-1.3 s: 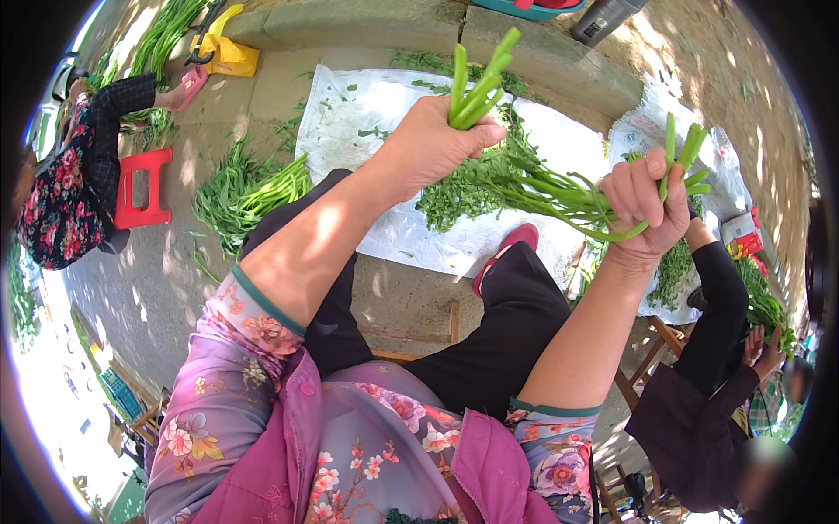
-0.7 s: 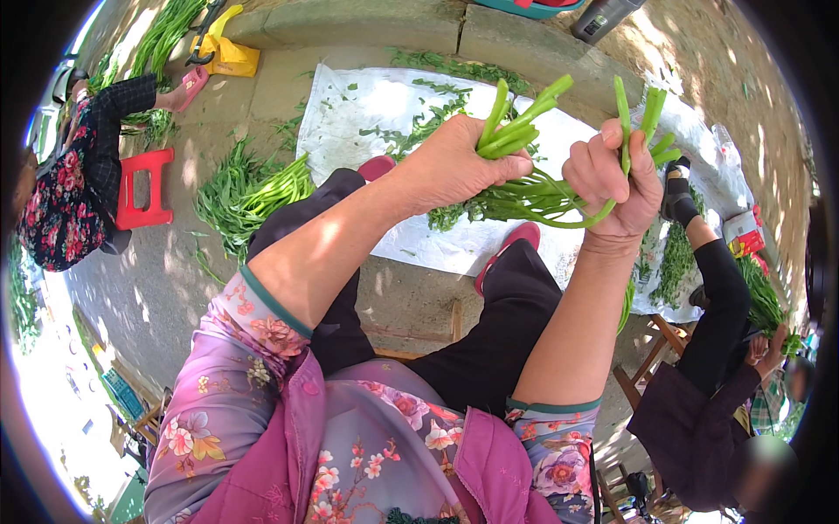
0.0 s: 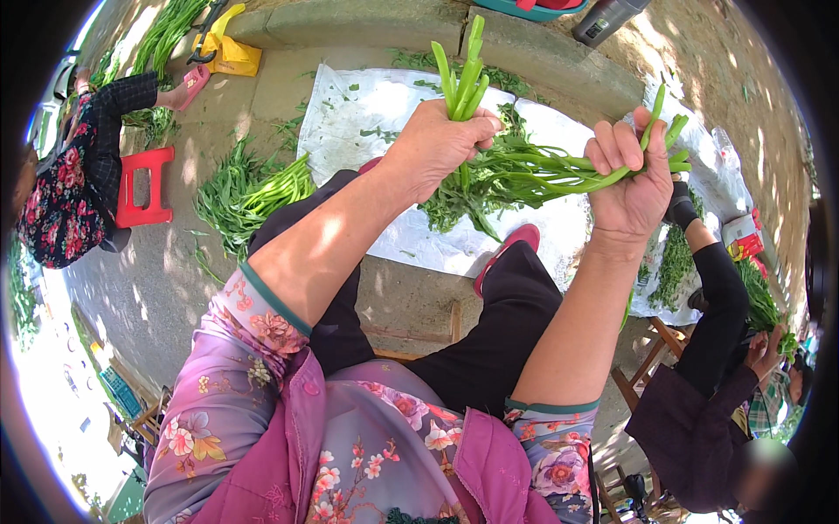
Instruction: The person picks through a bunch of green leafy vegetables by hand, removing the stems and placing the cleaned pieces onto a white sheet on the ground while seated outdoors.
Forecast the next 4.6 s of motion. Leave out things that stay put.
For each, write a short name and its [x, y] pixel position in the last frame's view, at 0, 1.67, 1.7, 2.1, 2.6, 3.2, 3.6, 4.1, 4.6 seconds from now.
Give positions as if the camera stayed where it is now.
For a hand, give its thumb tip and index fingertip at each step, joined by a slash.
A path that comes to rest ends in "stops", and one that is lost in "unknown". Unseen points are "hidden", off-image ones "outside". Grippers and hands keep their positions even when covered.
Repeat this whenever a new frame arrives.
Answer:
bunch of leafy green stalks: [460, 115] [506, 145] [506, 145] [478, 123] [500, 141] [509, 158] [509, 155] [465, 114] [479, 138]
bunch of trimmed green stalks: [577, 173] [565, 171] [565, 171] [576, 172] [566, 178] [563, 167] [566, 163] [598, 178] [566, 157]
left hand: [502, 126]/[498, 128] [531, 165]/[524, 162] [531, 165]/[525, 162] [520, 144]/[515, 143] [534, 164]/[529, 155] [549, 179]/[541, 173] [544, 174]/[529, 170] [502, 133]/[512, 102] [501, 176]/[527, 144]
right hand: [665, 129]/[639, 108] [625, 106]/[596, 95] [628, 107]/[598, 96] [659, 124]/[635, 107] [608, 107]/[580, 103] [583, 103]/[556, 100] [591, 100]/[563, 97] [655, 123]/[624, 111] [541, 105]/[530, 102]

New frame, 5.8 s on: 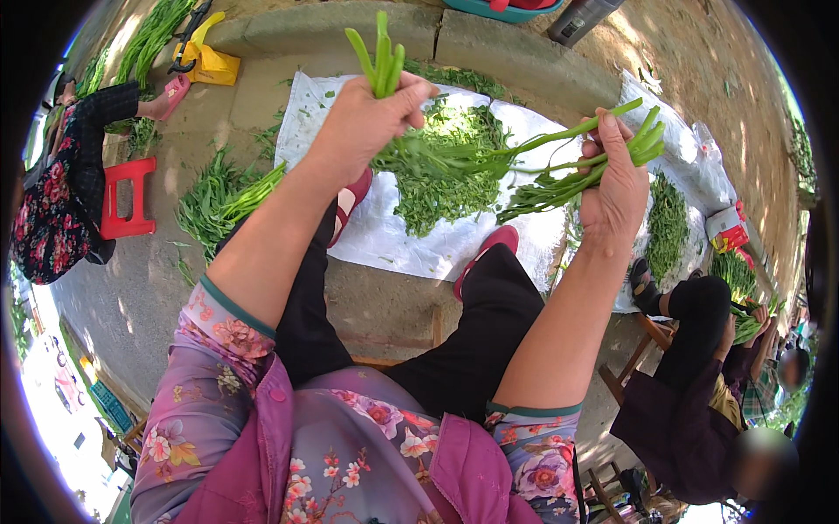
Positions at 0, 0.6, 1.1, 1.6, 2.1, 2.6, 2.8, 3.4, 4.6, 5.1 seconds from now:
bunch of leafy green stalks: [384, 92] [409, 112] [440, 135] [444, 134] [446, 134] [405, 100] [401, 97] [394, 100] [440, 118] [456, 129]
bunch of trimmed green stalks: [585, 176] [551, 174] [533, 160] [531, 153] [525, 147] [551, 164] [553, 164] [562, 167] [537, 166] [517, 163]
left hand: [429, 89]/[430, 96] [450, 120]/[447, 122] [479, 154]/[473, 150] [478, 154]/[469, 150] [471, 150]/[459, 145] [449, 122]/[443, 124] [447, 120]/[440, 122] [437, 121]/[431, 122] [460, 136]/[477, 111] [483, 145]/[502, 125]
right hand: [609, 116]/[602, 116] [557, 106]/[543, 102] [515, 104]/[497, 99] [511, 100]/[497, 104] [517, 98]/[509, 108] [594, 100]/[574, 103] [603, 103]/[581, 104] [610, 109]/[587, 110] [524, 107]/[517, 113] [478, 115]/[478, 116]

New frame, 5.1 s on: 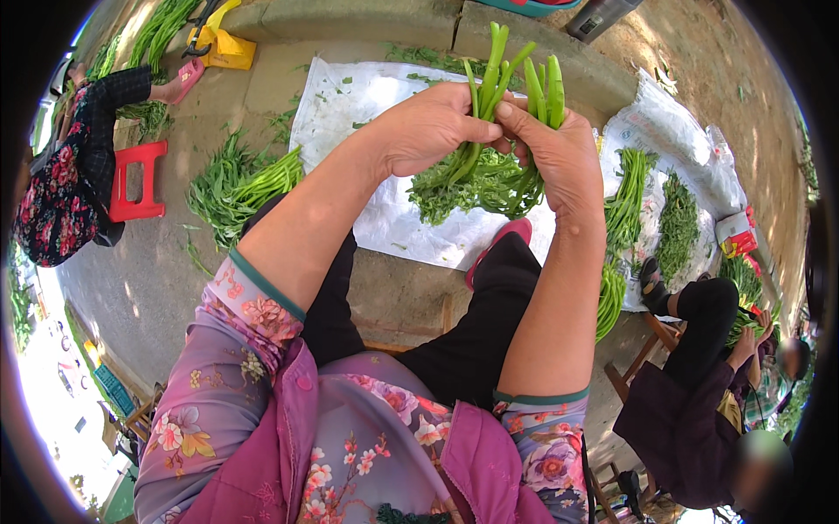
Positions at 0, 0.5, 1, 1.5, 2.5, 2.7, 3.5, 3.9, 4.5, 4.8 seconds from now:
bunch of leafy green stalks: [481, 115] [464, 107] [440, 99] [419, 95] [411, 77] [438, 88] [478, 116] [485, 112] [466, 114] [472, 118]
bunch of trimmed green stalks: [540, 152] [546, 156] [570, 160] [575, 164] [590, 172] [587, 164] [554, 147] [529, 136] [528, 148] [539, 150]
left hand: [509, 132]/[526, 114] [490, 102]/[502, 97] [458, 84]/[472, 79] [437, 74]/[447, 66] [440, 79]/[446, 65] [469, 91]/[474, 80] [512, 123]/[513, 122] [499, 141]/[498, 132] [498, 89]/[501, 95] [504, 94]/[512, 102]
right hand: [505, 103]/[503, 103] [543, 94]/[535, 96] [618, 107]/[604, 103] [650, 130]/[637, 122] [653, 131]/[635, 119] [628, 114]/[606, 106] [535, 93]/[528, 97] [490, 119]/[495, 110] [491, 116]/[495, 105] [509, 110]/[509, 108]

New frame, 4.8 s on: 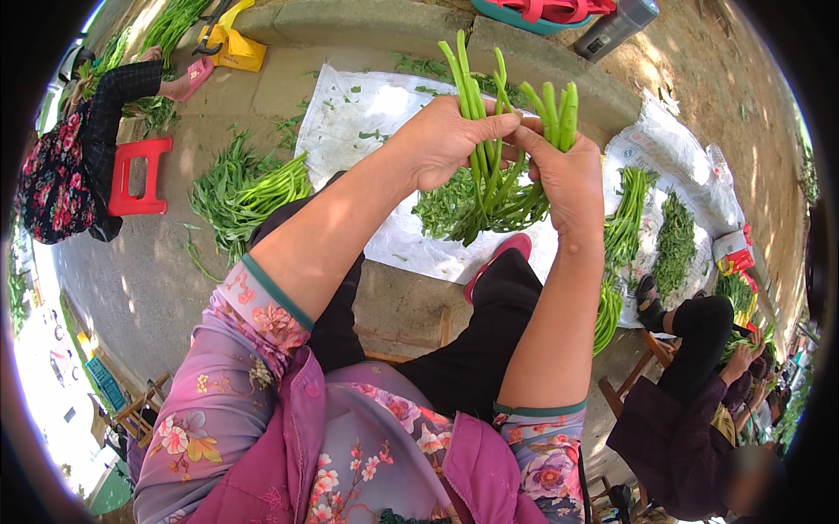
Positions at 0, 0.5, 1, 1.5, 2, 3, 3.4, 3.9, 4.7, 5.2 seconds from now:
bunch of leafy green stalks: [481, 136] [440, 98] [405, 80] [499, 134] [508, 139] [493, 130] [513, 151] [518, 154] [485, 115] [513, 156]
bunch of trimmed green stalks: [545, 170] [565, 189] [600, 184] [576, 202] [571, 199] [566, 201] [564, 196] [566, 193] [571, 201] [569, 190]
left hand: [514, 114]/[521, 122] [470, 74]/[479, 79] [434, 54]/[444, 57] [536, 156]/[535, 145] [538, 161]/[535, 160] [520, 162]/[511, 153] [541, 185]/[540, 173] [542, 176]/[535, 178] [511, 137]/[508, 126] [547, 186]/[550, 183]
right hand: [518, 130]/[518, 127] [599, 128]/[583, 118] [692, 182]/[688, 164] [668, 184]/[649, 167] [657, 174]/[634, 159] [649, 165]/[627, 150] [635, 155]/[609, 139] [637, 156]/[612, 137] [657, 173]/[639, 152] [593, 138]/[573, 126]

